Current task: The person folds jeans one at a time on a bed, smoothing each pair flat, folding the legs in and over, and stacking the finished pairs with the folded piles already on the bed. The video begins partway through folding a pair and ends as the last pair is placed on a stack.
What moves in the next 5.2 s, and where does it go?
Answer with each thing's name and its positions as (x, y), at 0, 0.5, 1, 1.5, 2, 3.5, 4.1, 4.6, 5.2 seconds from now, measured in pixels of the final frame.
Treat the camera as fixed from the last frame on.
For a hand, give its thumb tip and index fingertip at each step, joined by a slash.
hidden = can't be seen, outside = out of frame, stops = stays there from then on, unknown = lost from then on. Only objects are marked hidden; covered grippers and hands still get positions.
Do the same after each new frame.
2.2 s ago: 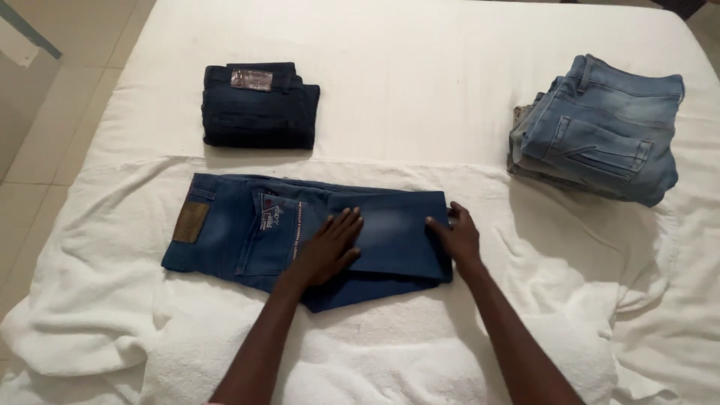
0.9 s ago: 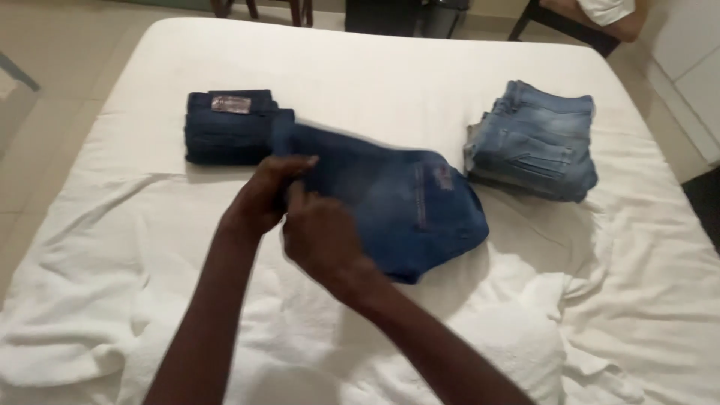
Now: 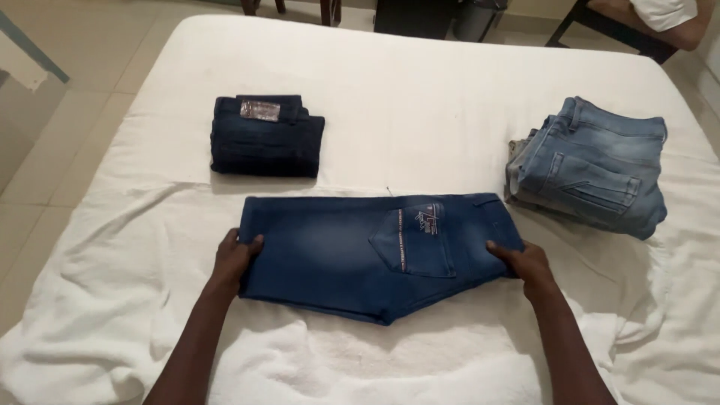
blue jeans with embroidered pockets: (378, 254) (377, 255) (377, 255) (377, 255) (377, 255) (377, 251) (398, 176) (384, 240) (389, 246)
left hand: (263, 238)/(254, 237) (341, 259)/(338, 230) (311, 233)/(291, 201) (306, 225)/(285, 196) (353, 252)/(336, 219) (279, 206)/(259, 197) (261, 199)/(271, 181) (311, 293)/(320, 246) (365, 293)/(367, 253)
right hand: (488, 247)/(502, 247) (356, 276)/(365, 242) (404, 236)/(410, 206) (447, 216)/(460, 193) (418, 255)/(435, 223) (471, 208)/(477, 203) (544, 209)/(550, 191) (504, 262)/(513, 248) (501, 274)/(520, 262)

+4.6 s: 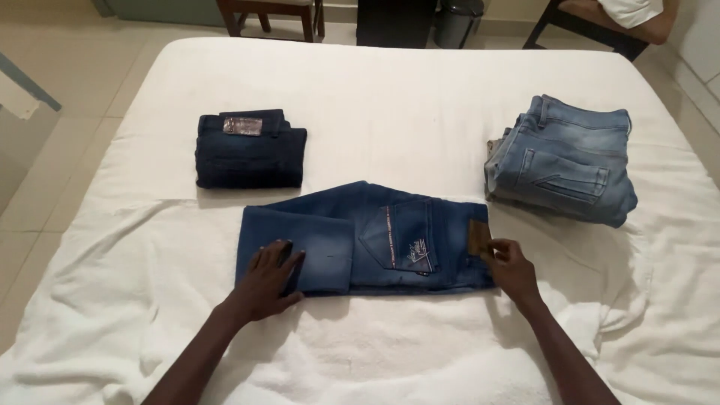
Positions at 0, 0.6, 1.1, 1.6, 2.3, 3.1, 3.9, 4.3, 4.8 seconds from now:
blue jeans with embroidered pockets: (366, 242) (374, 248) (370, 244) (370, 244) (370, 244) (383, 248) (433, 247) (440, 251) (414, 247)
left hand: (297, 299)/(303, 251) (350, 295)/(350, 256) (333, 283)/(330, 248) (293, 252)/(286, 225) (323, 256)/(318, 225) (281, 240)/(257, 231) (404, 239)/(389, 215) (414, 246)/(379, 237) (388, 246)/(357, 233)
right hand: (487, 257)/(496, 243) (484, 268)/(502, 255) (340, 248)/(343, 254) (324, 241)/(335, 214) (417, 228)/(432, 200) (449, 234)/(469, 222) (475, 242)/(470, 243) (494, 253)/(503, 255) (463, 246)/(471, 251)

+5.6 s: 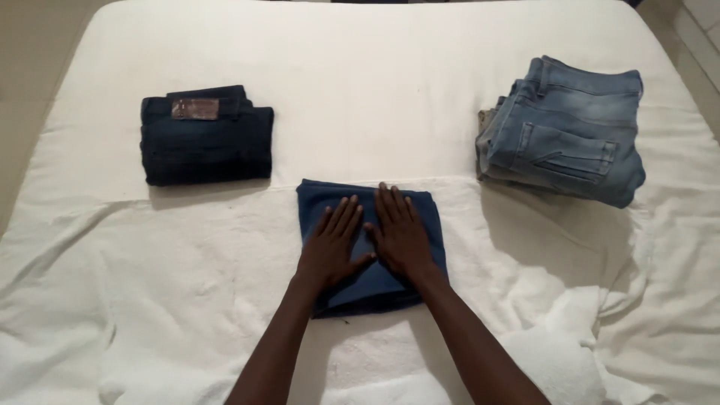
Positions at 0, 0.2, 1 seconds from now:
left hand: (372, 256)/(359, 206) (367, 248)/(347, 207) (392, 313)/(359, 240)
right hand: (368, 227)/(375, 193) (387, 216)/(411, 187) (427, 248)/(424, 258)

